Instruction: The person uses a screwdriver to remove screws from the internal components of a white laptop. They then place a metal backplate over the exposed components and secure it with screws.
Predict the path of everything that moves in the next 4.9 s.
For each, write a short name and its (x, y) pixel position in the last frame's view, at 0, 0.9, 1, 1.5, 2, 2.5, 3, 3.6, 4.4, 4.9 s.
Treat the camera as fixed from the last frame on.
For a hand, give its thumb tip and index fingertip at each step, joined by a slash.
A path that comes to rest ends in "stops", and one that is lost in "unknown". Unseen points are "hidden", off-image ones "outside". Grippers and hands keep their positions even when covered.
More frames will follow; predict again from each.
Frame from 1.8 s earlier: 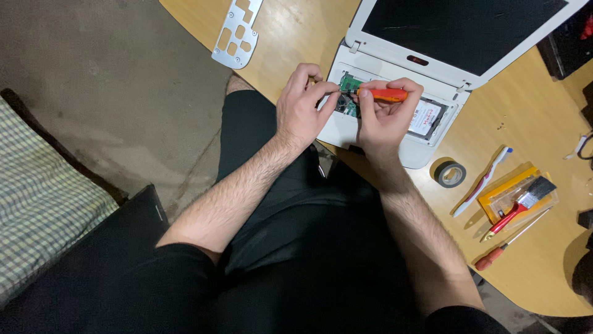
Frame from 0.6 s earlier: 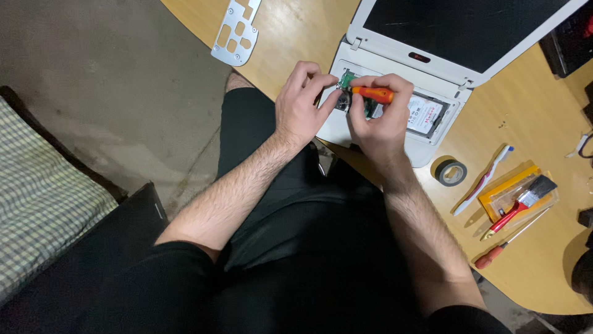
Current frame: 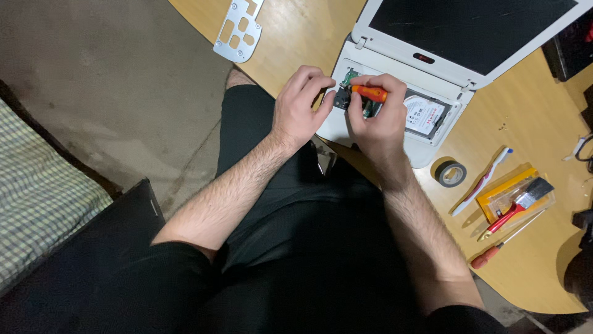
orange-handled screwdriver: (365, 92) (354, 84) (354, 86) (356, 83) (356, 82) (355, 83) (352, 82) (355, 82) (350, 81) hidden
right hand: (356, 90)/(371, 81) (358, 89)/(369, 85) (350, 90)/(367, 86) (363, 85)/(369, 82) (361, 80)/(366, 78) (359, 85)/(362, 79) (353, 90)/(353, 73) (361, 88)/(349, 80) (360, 72)/(375, 80) (343, 87)/(370, 92)

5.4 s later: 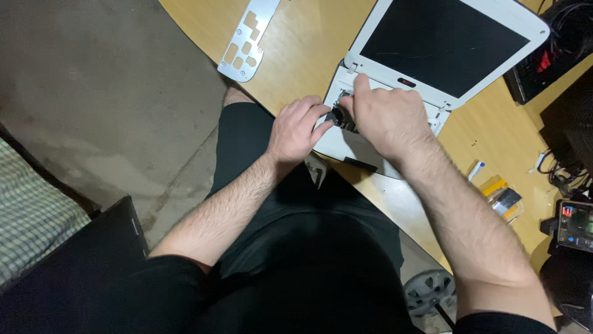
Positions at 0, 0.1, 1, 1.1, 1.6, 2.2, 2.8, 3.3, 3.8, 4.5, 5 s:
left hand: (333, 121)/(329, 106) (333, 124)/(328, 105) (335, 142)/(329, 105) stops

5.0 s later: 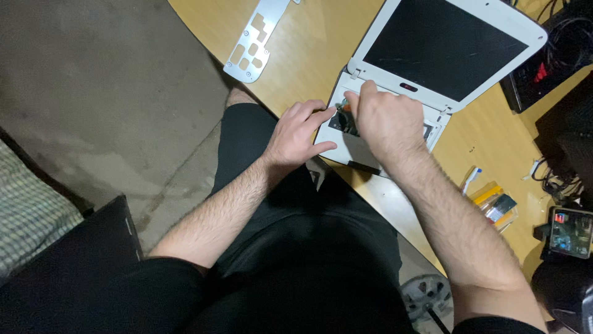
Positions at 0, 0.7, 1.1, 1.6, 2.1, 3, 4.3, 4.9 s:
orange-handled screwdriver: (347, 107) (381, 146) (382, 145) (386, 137) (380, 142) (384, 141) (381, 141) (378, 141)
left hand: (337, 145)/(334, 109) (337, 144)/(332, 122) (332, 150)/(332, 142) (339, 150)/(338, 147) stops
right hand: (354, 93)/(369, 103) (396, 140)/(382, 140) (382, 143)/(381, 139) (383, 129)/(382, 132) (363, 135)/(378, 134) (367, 132)/(379, 136) (363, 134)/(375, 132) (359, 135)/(372, 132)

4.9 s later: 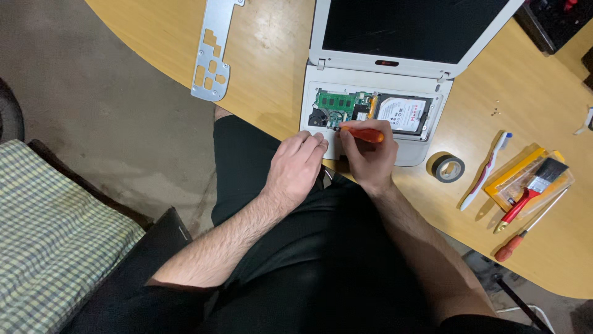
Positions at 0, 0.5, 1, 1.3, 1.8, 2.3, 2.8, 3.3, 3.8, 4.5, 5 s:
left hand: (325, 151)/(326, 141) (333, 134)/(326, 123) (326, 132)/(327, 133) (325, 132)/(325, 134) (321, 141)/(321, 135) (327, 147)/(327, 135) stops
right hand: (339, 130)/(352, 125) (350, 131)/(375, 123) (351, 132)/(374, 125) (350, 133)/(372, 126) (349, 129)/(370, 123) (346, 129)/(366, 122) stops

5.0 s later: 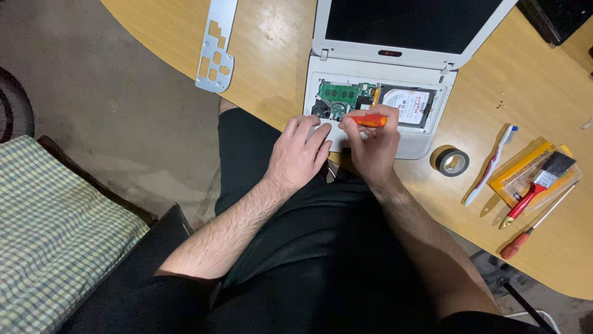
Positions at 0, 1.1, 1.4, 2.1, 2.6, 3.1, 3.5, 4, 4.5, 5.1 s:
orange-handled screwdriver: (364, 120) (359, 127) (353, 136) (354, 134) (364, 126) (368, 124) (371, 124) (367, 125) stops
right hand: (349, 117)/(368, 110) (342, 126)/(361, 120) (335, 131)/(348, 130) (338, 133)/(353, 129) (347, 123)/(365, 119) (353, 118)/(371, 115) (354, 119)/(373, 114) (350, 120)/(370, 113) (348, 121)/(366, 118) (346, 121)/(364, 118)

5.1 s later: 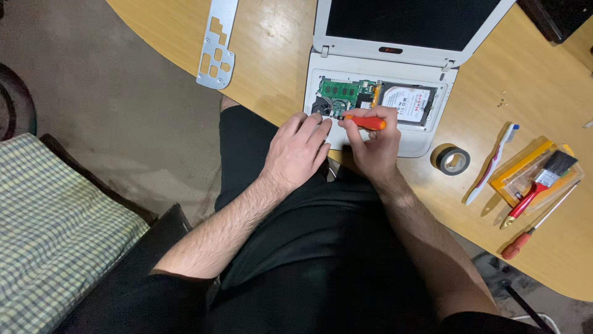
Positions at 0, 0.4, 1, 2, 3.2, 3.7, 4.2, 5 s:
left hand: (328, 143)/(330, 121) (328, 143)/(331, 121) (328, 141)/(330, 121) (334, 121)/(330, 120) (327, 131)/(326, 123) stops

